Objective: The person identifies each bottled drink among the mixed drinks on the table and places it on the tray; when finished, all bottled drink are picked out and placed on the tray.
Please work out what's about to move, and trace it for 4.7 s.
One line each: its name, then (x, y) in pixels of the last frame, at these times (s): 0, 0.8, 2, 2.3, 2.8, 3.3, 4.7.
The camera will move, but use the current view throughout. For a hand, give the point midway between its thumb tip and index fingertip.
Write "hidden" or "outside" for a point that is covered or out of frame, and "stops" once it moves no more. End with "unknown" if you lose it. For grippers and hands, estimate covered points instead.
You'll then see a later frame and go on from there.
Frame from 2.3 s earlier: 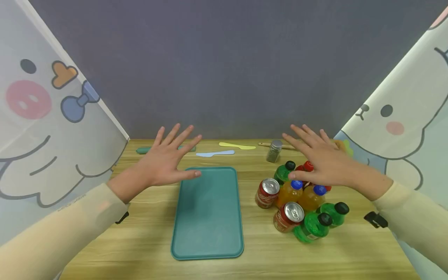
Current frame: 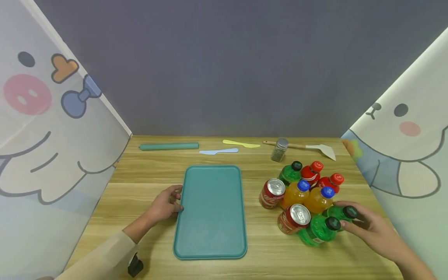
green soda bottle with black cap: (338, 215) (341, 214) (326, 174) (285, 167) (234, 167) (209, 160) (192, 165)
right hand: (343, 218) (353, 215) (342, 169) (295, 160) (236, 156) (205, 150) (186, 157)

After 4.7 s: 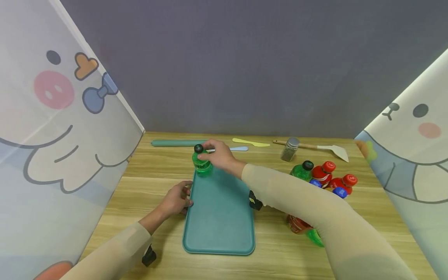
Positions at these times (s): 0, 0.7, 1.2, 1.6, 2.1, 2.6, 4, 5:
right hand: (196, 153) (197, 155) (216, 156) (246, 156) (295, 159) (350, 165) (346, 187) (351, 186)

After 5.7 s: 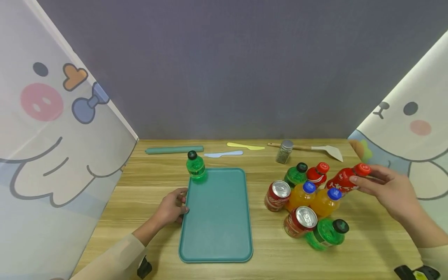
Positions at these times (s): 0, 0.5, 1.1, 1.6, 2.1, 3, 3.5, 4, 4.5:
red bottle with red cap: (346, 180) (350, 170) (349, 154) (313, 143) (268, 145) (224, 159) (214, 167) stops
right hand: (360, 177) (368, 164) (368, 142) (326, 130) (272, 133) (220, 152) (209, 162) (207, 161) (208, 158)

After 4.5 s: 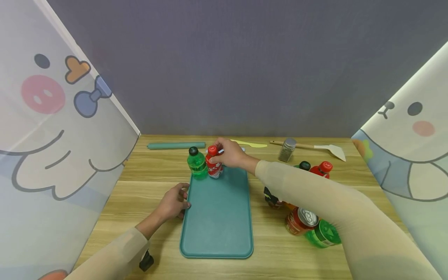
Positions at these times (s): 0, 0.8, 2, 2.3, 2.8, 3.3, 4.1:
right hand: (210, 155) (214, 154) (296, 155) (321, 166) (347, 184) (343, 198) (335, 198)

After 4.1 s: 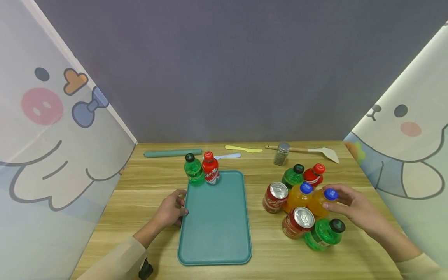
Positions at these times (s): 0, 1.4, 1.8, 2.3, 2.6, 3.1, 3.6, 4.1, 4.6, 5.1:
orange soda bottle with blue cap: (321, 202) (331, 193) (339, 181) (320, 164) (299, 157) (263, 154) (238, 161) (232, 168) stops
right hand: (328, 199) (348, 187) (357, 173) (339, 152) (313, 143) (266, 141) (237, 152) (228, 160) stops

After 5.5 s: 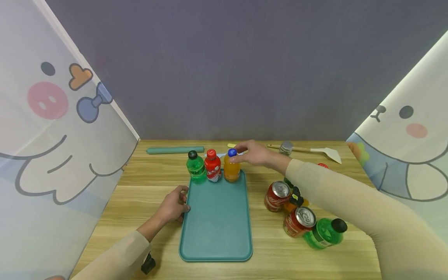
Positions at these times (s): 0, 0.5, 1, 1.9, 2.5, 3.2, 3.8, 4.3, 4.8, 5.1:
red bottle with red cap: (321, 166) (321, 166) (321, 166) (321, 166) (318, 175) (318, 175) (325, 172) (330, 158) (311, 148) (280, 154)
right hand: (231, 157) (254, 146) (293, 149) (324, 169) (320, 178) (321, 175) (335, 166) (342, 148) (319, 134) (287, 137)

